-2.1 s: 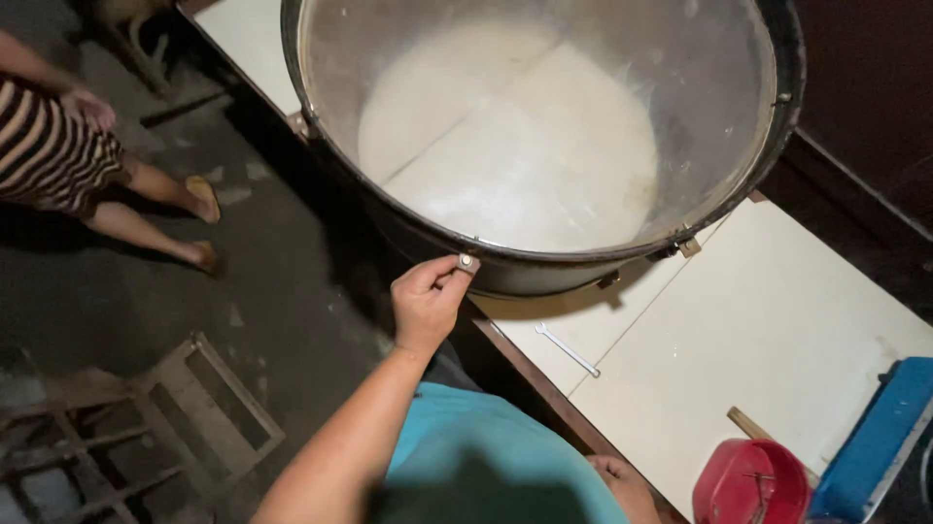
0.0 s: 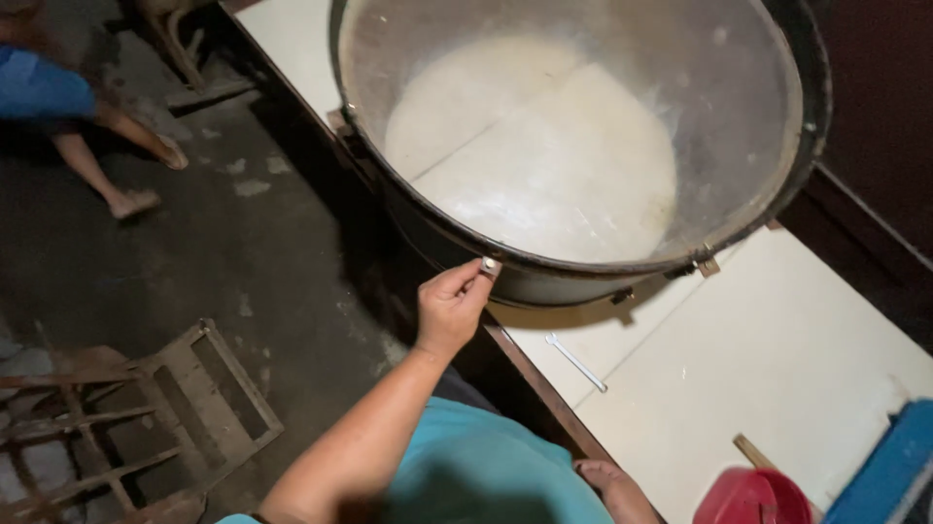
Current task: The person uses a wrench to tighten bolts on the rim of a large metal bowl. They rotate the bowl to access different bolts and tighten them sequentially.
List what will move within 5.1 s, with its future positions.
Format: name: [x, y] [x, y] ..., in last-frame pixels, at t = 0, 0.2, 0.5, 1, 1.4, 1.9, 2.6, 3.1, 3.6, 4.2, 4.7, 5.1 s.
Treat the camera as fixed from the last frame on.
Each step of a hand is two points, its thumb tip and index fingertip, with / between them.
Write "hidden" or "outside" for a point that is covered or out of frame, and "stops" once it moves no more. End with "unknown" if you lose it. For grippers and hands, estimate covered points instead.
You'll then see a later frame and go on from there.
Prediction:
metal bolt: [488, 266] [497, 267] [498, 265] [501, 268] [494, 280] [495, 274] [494, 279] [492, 273] [486, 282] [480, 292] stops
left hand: [492, 274]/[488, 261] [494, 274]/[493, 264] [497, 270]/[491, 262] [498, 272]/[495, 265] [468, 282]/[429, 281] [439, 180]/[439, 164] [417, 207]/[447, 205] [416, 211]/[444, 206] [468, 228]/[476, 240] [493, 261]/[489, 262] stops
right hand: [585, 470]/[575, 468] [585, 444]/[572, 446] unknown

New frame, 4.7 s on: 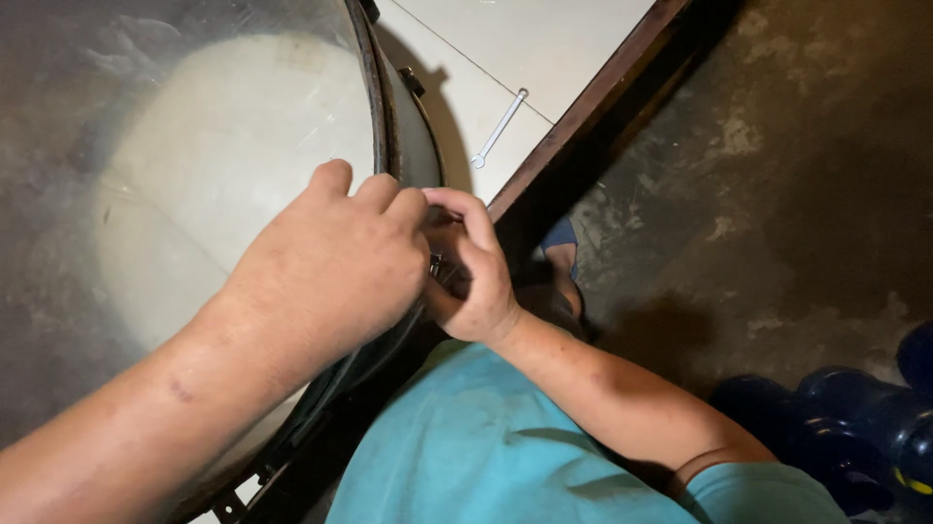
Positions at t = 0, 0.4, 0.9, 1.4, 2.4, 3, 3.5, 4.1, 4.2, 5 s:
metal bolt: [434, 262] [438, 261] [441, 255] [438, 254] [430, 250] [392, 245] [404, 233] stops
left hand: [389, 255]/[399, 249] [386, 256]/[399, 252] [391, 257]/[398, 253] [386, 256]/[396, 250] [380, 253]/[377, 256] [319, 381]/[301, 344] [344, 366]/[325, 371] [307, 373]/[316, 379] [308, 373]/[317, 376] [299, 376]/[321, 375]
right hand: [410, 271]/[417, 232] [409, 266]/[413, 240] [415, 267]/[419, 241] [416, 264]/[415, 249] [421, 263]/[429, 222] [379, 259]/[400, 241] [391, 246]/[412, 235] [401, 244]/[416, 227] [401, 243]/[412, 230] [398, 250]/[412, 229]

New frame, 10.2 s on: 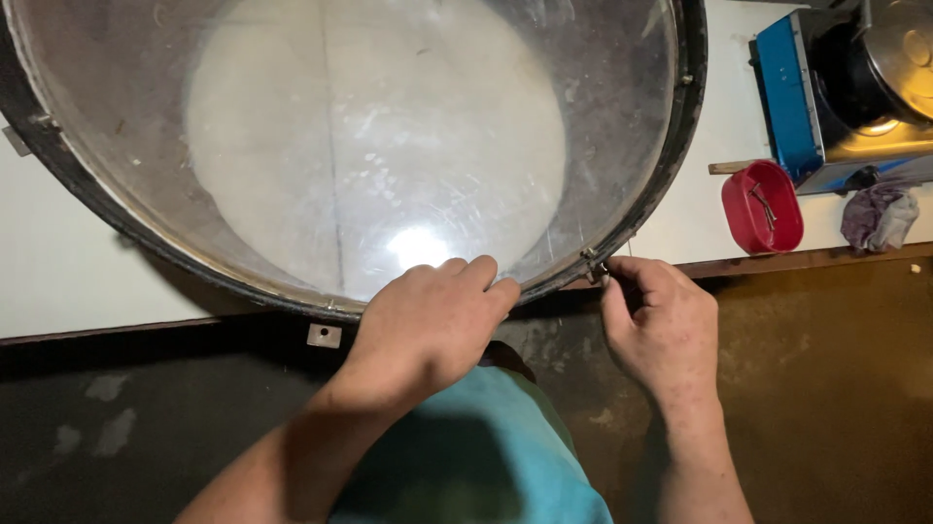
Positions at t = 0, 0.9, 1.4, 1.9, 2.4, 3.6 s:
left hand: [477, 300]/[483, 315] [489, 306]/[483, 314] [492, 309]/[484, 311] [492, 305]/[484, 313] [481, 311]/[479, 318] [506, 329]/[506, 308]
right hand: [606, 280]/[609, 266] [592, 284]/[617, 278] [604, 281]/[610, 264] [599, 279]/[616, 271] [684, 286]/[678, 275] [591, 425]/[589, 428]

